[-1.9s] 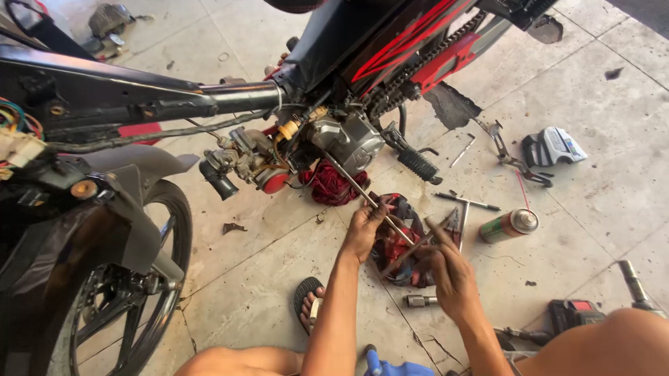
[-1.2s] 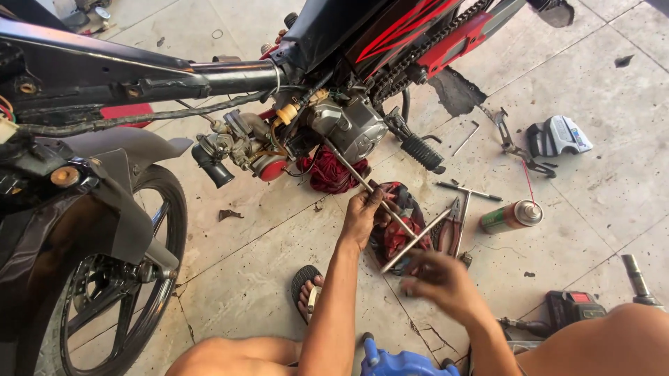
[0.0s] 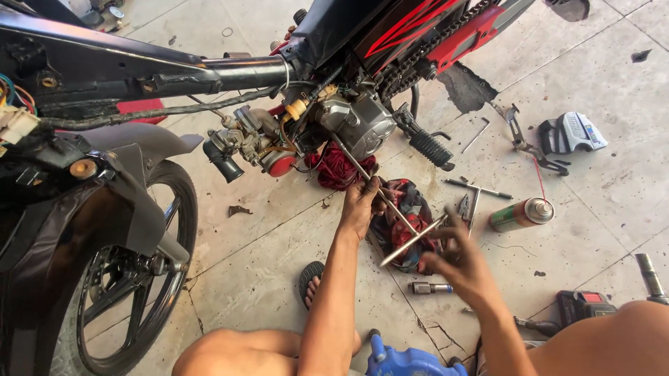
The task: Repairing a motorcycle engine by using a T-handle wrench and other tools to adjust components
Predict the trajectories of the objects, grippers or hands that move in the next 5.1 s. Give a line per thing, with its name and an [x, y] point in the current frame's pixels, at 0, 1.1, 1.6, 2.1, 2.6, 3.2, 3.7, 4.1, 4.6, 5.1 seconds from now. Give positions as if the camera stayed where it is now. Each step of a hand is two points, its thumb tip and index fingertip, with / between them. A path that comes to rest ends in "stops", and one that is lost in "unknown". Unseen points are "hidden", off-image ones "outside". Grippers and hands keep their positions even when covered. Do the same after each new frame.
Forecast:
long silver T-handle socket wrench: [384, 196] [378, 191] [377, 189] [393, 211] [395, 205] [400, 207] [403, 204] [405, 202] [410, 200] [411, 200]
left hand: [377, 179]/[382, 192] [377, 178]/[383, 188] [386, 205]/[407, 208] [381, 189]/[383, 183] [378, 172]/[362, 153] [377, 174]/[363, 162] [417, 213]/[419, 217] [417, 205]/[419, 213] [409, 201]/[411, 209] [407, 197]/[410, 205]
right hand: [422, 259]/[430, 235] [395, 224]/[399, 211] [398, 213]/[391, 217] [411, 246]/[415, 238] [407, 238]/[411, 235] [414, 235]/[419, 225] [453, 233]/[422, 270] [458, 248]/[444, 253] [441, 243]/[422, 244] [463, 231]/[437, 236]

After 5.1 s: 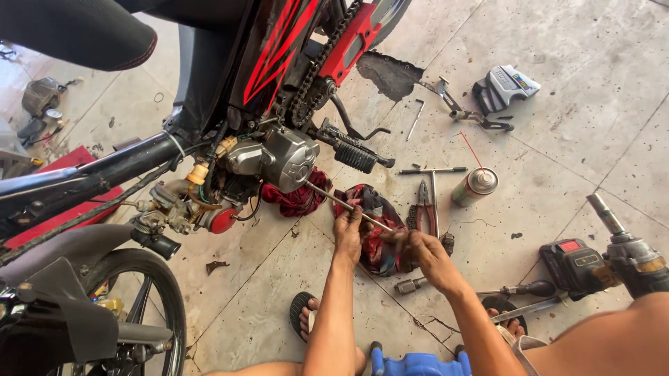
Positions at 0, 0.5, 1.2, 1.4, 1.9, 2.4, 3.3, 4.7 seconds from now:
long silver T-handle socket wrench: [355, 211] [356, 211] [347, 219] [342, 215] [341, 214] [335, 212] [341, 206] [591, 162]
left hand: [356, 206]/[363, 212] [380, 216]/[386, 223] [372, 222]/[376, 225] [369, 222]/[374, 226] [370, 219]/[374, 223] [364, 224]/[377, 219] [371, 213]/[378, 231] [388, 245]/[375, 238]
right hand: [405, 229]/[386, 241] [398, 232]/[399, 239] [405, 251]/[414, 252] [391, 257]/[386, 251] [391, 243]/[377, 229] [361, 227]/[363, 237] [370, 216]/[372, 228] [613, 205]/[611, 196]

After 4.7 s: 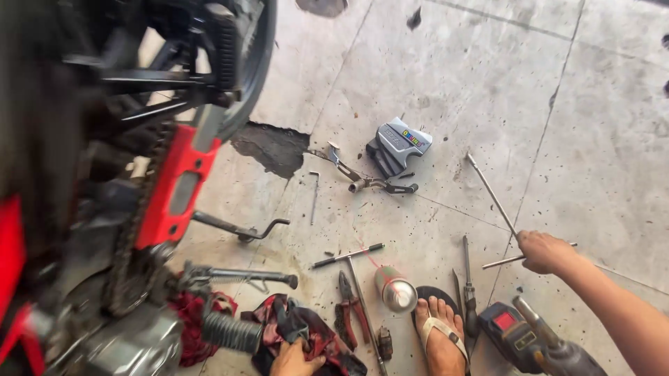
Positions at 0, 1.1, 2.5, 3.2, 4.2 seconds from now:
long silver T-handle socket wrench: [501, 209] [454, 330] stops
gray sprocket cover with colorful sticker: [398, 146] [203, 273] [104, 327] [119, 323] [108, 341]
left hand: [321, 361]/[304, 351] outside [115, 373]/[61, 372] [120, 363]/[48, 371] [119, 372]/outside
right hand: [532, 260]/[528, 248] [238, 282]/[208, 252] [114, 334]/[95, 299] [436, 196]/[431, 179] [252, 254]/[236, 246]

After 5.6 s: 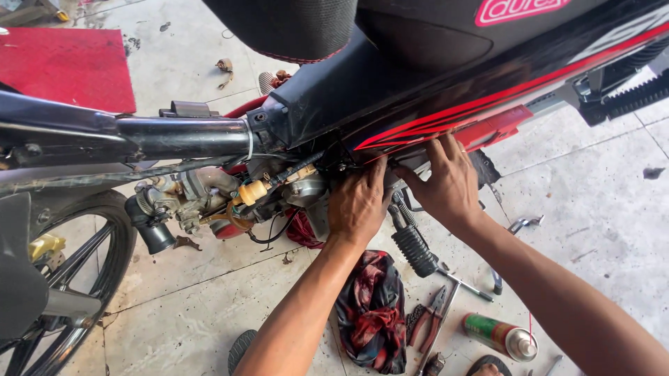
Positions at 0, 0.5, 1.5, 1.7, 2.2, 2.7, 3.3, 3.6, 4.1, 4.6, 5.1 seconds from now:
long silver T-handle socket wrench: [607, 308] [607, 308] [607, 308] [607, 308] [607, 308] [607, 308] [607, 308] [607, 308] [607, 308] [607, 308] [611, 339]
gray sprocket cover with colorful sticker: [406, 167] [410, 165] [403, 175] [403, 177] [406, 169] [391, 166] [422, 154] [413, 149] [408, 153] [390, 163] [388, 161]
left hand: [390, 193]/[382, 157] [396, 186]/[387, 151] [413, 235]/[408, 243] [409, 238]/[405, 244] [392, 190]/[382, 164] [381, 182]/[374, 176] [385, 175]/[382, 153] [383, 177]/[384, 152] [390, 176]/[386, 151] [378, 187]/[371, 155] [373, 181]/[371, 156]
right hand: [396, 169]/[420, 145] [399, 169]/[427, 148] [403, 173]/[426, 152] [401, 173]/[425, 153] [398, 171]/[410, 151] [398, 169]/[399, 170] [409, 158]/[403, 162] [397, 162]/[397, 155] [413, 187]/[408, 184] [531, 329]/[536, 332] [575, 363]/[578, 366]

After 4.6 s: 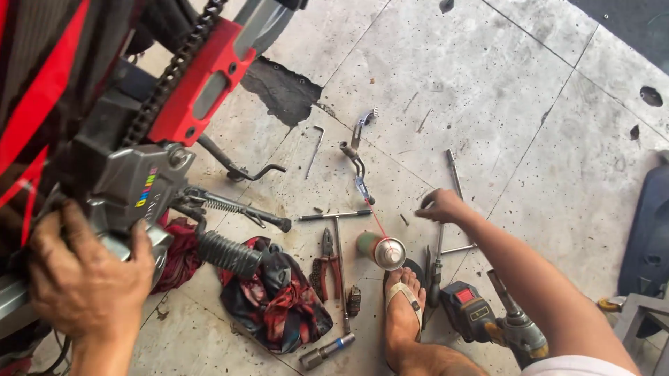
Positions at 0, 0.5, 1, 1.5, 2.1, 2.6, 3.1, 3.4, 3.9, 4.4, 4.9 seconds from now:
long silver T-handle socket wrench: [459, 193] [464, 194] hidden outside outside outside outside outside outside outside outside
gray sprocket cover with colorful sticker: [138, 180] [134, 177] [126, 198] [102, 206] stops
left hand: [132, 223]/[67, 203] [123, 219]/[65, 207] [153, 255]/[47, 244] [165, 292]/[162, 279] outside [291, 344]/[289, 330] [218, 329]/[201, 318] [111, 293]/[69, 262] [125, 271]/[67, 246] [132, 264]/[78, 242] [144, 251]/[79, 224]
right hand: [418, 215]/[424, 213] [463, 215]/[467, 215] [359, 318]/[343, 296] [231, 358]/[232, 339] [240, 327]/[255, 318] [255, 322]/[270, 305] [255, 306]/[257, 280] [250, 300]/[255, 266] [231, 323]/[246, 298] [226, 336]/[228, 311] [229, 342]/[232, 319]

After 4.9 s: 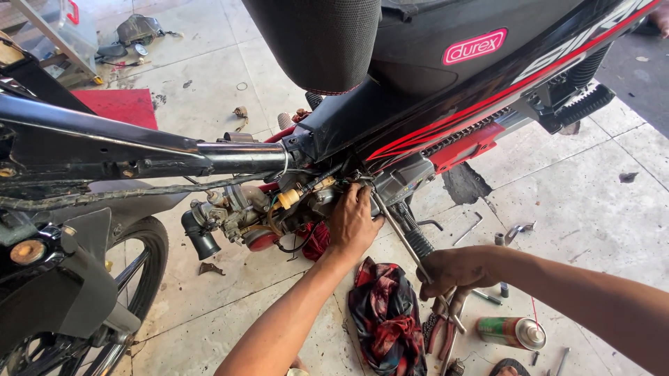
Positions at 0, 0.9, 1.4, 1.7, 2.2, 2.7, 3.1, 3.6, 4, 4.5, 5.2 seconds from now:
long silver T-handle socket wrench: [416, 259] [434, 270] [451, 267] [441, 276] [433, 274] [426, 268] [426, 268] [416, 262] [418, 261] [425, 264] [423, 258]
left hand: [382, 218]/[367, 185] [397, 224]/[387, 211] [418, 244]/[412, 204] [400, 240]/[383, 207] [402, 235]/[383, 199] [397, 239]/[377, 205] [396, 239]/[375, 205] [401, 242]/[407, 230] [403, 235]/[394, 238] [419, 238]/[418, 228] [417, 233]/[416, 229]
right hand: [428, 296]/[429, 286] [441, 306]/[445, 297] [462, 308]/[465, 296] [445, 303]/[439, 286] [435, 301]/[430, 287] [437, 301]/[432, 287] [433, 296]/[433, 289] [423, 271]/[420, 279] [435, 287]/[431, 273] [431, 277]/[427, 270] [432, 279]/[427, 270]

